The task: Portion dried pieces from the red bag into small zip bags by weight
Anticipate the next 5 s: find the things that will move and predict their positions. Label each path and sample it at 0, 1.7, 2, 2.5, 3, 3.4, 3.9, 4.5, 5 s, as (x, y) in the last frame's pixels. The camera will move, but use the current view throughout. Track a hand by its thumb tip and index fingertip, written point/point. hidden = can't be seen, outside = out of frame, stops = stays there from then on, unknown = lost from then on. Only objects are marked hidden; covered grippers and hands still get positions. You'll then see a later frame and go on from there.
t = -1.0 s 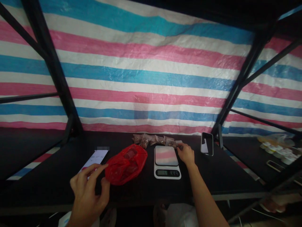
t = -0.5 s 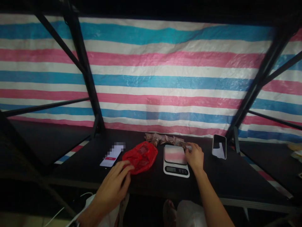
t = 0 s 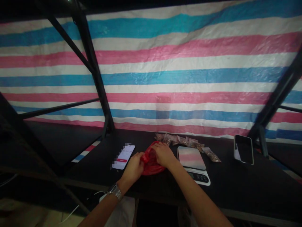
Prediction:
red plastic bag of dried pieces: (152, 161) (140, 168) (140, 168) (140, 168) (140, 168) (140, 168) (140, 168) (152, 167) (154, 168)
small clear zip bag: (211, 154) (206, 152) (202, 156) (186, 168) (162, 158) (170, 166) (164, 157) (163, 152) (155, 156)
left hand: (139, 160)/(147, 157) (150, 177)/(159, 163) (159, 176)/(170, 169) (187, 165)/(185, 166) (171, 158)/(168, 161) (172, 161)/(170, 166) (161, 153)/(160, 156) (150, 163)/(152, 157) (144, 164)/(148, 156)
right hand: (157, 154)/(149, 149) (198, 144)/(200, 140) unknown

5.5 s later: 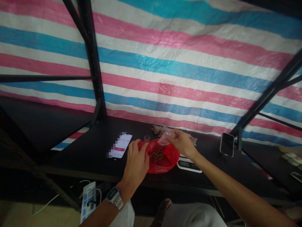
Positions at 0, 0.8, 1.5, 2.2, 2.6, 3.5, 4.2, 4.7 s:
small clear zip bag: (166, 137) (166, 146) (204, 154) stops
small clear zip bag: (192, 140) (192, 140) (194, 140) (171, 132) (161, 127) (156, 137) (162, 136) (160, 136)
left hand: (144, 151)/(148, 143) (154, 145)/(157, 143) unknown
right hand: (164, 140)/(165, 140) (169, 139)/(170, 142) (198, 139)/(200, 137) (174, 131)/(173, 130) (164, 129)/(163, 128) unknown

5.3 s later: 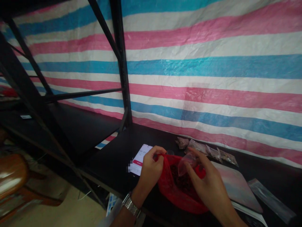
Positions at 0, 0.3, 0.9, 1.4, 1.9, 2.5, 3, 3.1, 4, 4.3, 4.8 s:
red plastic bag of dried pieces: (182, 184) (184, 183) (185, 182) (186, 181) (185, 179) (183, 177) (182, 180) stops
small clear zip bag: (187, 163) (188, 165) (200, 172) (258, 169) (264, 190) (279, 198) stops
small clear zip bag: (213, 153) (213, 153) (213, 153) (213, 153) (213, 153) (211, 150) (198, 155) (191, 162) (193, 155) (194, 162) (182, 164)
left hand: (161, 157)/(166, 154) (162, 154)/(167, 151) (166, 153)/(172, 153) (166, 153)/(169, 152) (165, 151)/(169, 151) (161, 149)/(166, 150) (195, 169)/(198, 167) (195, 163)/(194, 165) (188, 157)/(185, 164) (186, 164)/(185, 172) (177, 158)/(181, 154)
right hand: (187, 161)/(187, 148) (194, 163)/(191, 154) (201, 168)/(196, 165) (265, 167)/(261, 178) (270, 183)/(266, 184) (210, 149)/(211, 151) (201, 156)/(203, 161) (192, 164)/(196, 172) (209, 157)/(204, 153) (200, 151)/(194, 148) (187, 159)/(184, 154)

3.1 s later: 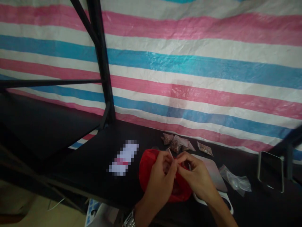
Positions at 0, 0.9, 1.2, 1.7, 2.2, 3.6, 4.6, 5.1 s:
small clear zip bag: (173, 158) (174, 151) (174, 158) (164, 160) (166, 161) hidden (237, 175) (237, 175)
small clear zip bag: (205, 149) (205, 149) (205, 149) (205, 149) (205, 149) (205, 149) (174, 151) (173, 156)
left hand: (177, 158)/(176, 160) (171, 153)/(168, 160) (169, 160)/(168, 167) (161, 155)/(165, 150) (162, 153)/(166, 152) (160, 149)/(161, 150) (177, 151)/(174, 158) (178, 153)/(172, 163)
right hand: (174, 160)/(177, 167) (189, 152)/(185, 148) (182, 146)/(177, 144) (170, 155)/(167, 150) (173, 154)/(170, 154) (222, 156)/(219, 154) (183, 154)/(179, 152) (180, 153)/(177, 156)

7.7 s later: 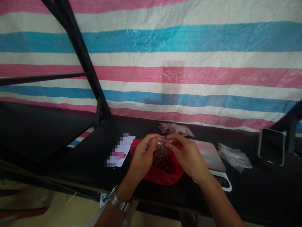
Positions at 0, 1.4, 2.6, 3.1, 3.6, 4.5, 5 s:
small clear zip bag: (162, 149) (161, 146) (234, 152) (238, 154) stops
small clear zip bag: (184, 131) (184, 131) (184, 131) (184, 131) (180, 129) (177, 129) (164, 138)
left hand: (160, 138)/(162, 137) (160, 142)/(158, 137) (158, 141)/(158, 141) (159, 140)/(160, 141) (158, 140)/(160, 142) (163, 140)/(164, 143) (166, 137)/(163, 147)
right hand: (167, 143)/(164, 139) (167, 137)/(166, 138) (246, 147)/(243, 144) (223, 139)/(217, 138) (177, 132)/(174, 132) (175, 130)/(173, 134) (162, 147)/(165, 150)

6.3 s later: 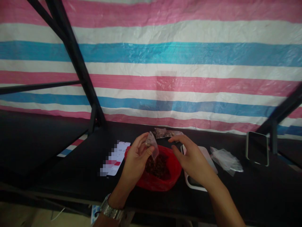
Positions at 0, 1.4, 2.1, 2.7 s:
small clear zip bag: (151, 145) (190, 137) (220, 156) (221, 158)
left hand: (155, 145)/(148, 134) (152, 144)/(149, 136) (143, 141)/(145, 141) (141, 142)/(145, 143)
right hand: (174, 145)/(168, 142) (198, 134)/(198, 131) (219, 150)/(217, 148) (174, 134)/(171, 136)

